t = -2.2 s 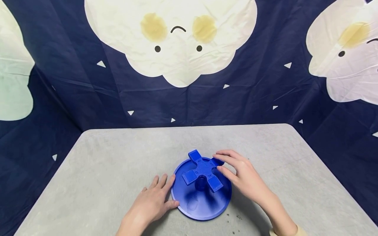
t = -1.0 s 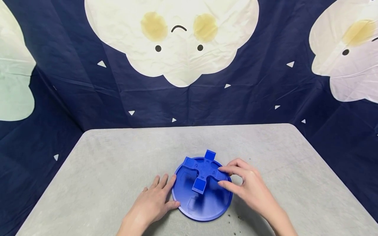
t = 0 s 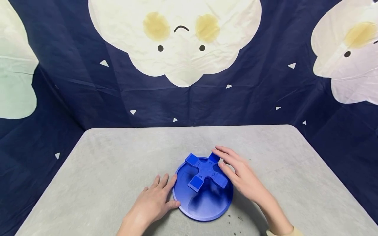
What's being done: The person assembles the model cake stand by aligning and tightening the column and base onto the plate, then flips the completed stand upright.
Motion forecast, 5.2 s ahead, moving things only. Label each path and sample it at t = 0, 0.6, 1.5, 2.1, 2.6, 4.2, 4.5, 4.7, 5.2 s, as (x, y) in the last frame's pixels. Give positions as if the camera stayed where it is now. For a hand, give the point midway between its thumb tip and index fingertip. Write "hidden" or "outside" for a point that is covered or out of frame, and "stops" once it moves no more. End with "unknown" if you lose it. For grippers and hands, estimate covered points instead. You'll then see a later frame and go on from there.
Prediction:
right hand: (210, 157) (212, 161) (216, 172) (216, 169) (206, 166) (210, 179) (215, 168) (213, 166) (213, 172)

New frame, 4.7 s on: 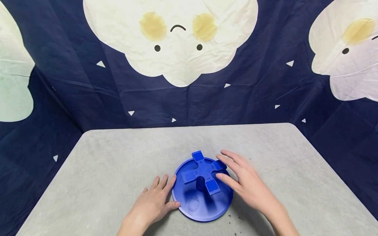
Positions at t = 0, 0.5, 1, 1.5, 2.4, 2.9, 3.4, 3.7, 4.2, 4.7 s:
right hand: (211, 166) (211, 172) (209, 182) (206, 188) (213, 175) (210, 185) (209, 184) (205, 177) (189, 172) (188, 172)

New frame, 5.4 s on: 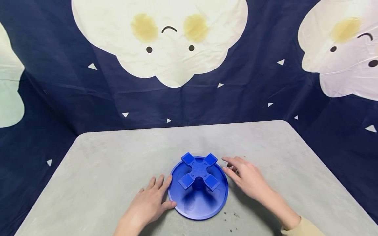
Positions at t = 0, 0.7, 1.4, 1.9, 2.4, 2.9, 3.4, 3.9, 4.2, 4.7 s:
blue cross-shaped stand base: (199, 170) (199, 170) (199, 170) (199, 170) (200, 166) (201, 159) (199, 150) (197, 151) (199, 153) (200, 158)
round blue cake stand plate: (198, 188) (198, 188) (198, 188) (198, 189) (198, 186) (198, 181) (197, 172) (196, 164) (197, 159) (197, 154)
left hand: (169, 190) (167, 182) (165, 186) (163, 184) (163, 182) (161, 176) (159, 169) (163, 161) (165, 154) (165, 147)
right hand: (217, 164) (216, 174) (217, 176) (217, 176) (218, 175) (219, 169) (217, 159) (215, 151) (215, 147) (216, 142)

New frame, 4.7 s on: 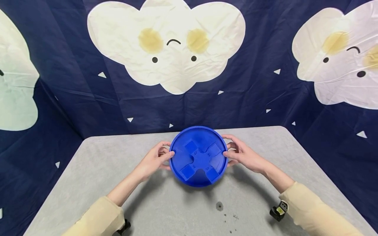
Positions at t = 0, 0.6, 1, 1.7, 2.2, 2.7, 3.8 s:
blue cross-shaped stand base: (201, 161) (198, 168) (199, 172) (201, 178) (200, 177) (199, 177) hidden
round blue cake stand plate: (198, 156) (197, 146) (197, 142) (199, 145) (200, 149) (199, 151) hidden
left hand: (169, 150) (166, 142) (165, 141) (169, 148) (170, 152) (169, 155) unknown

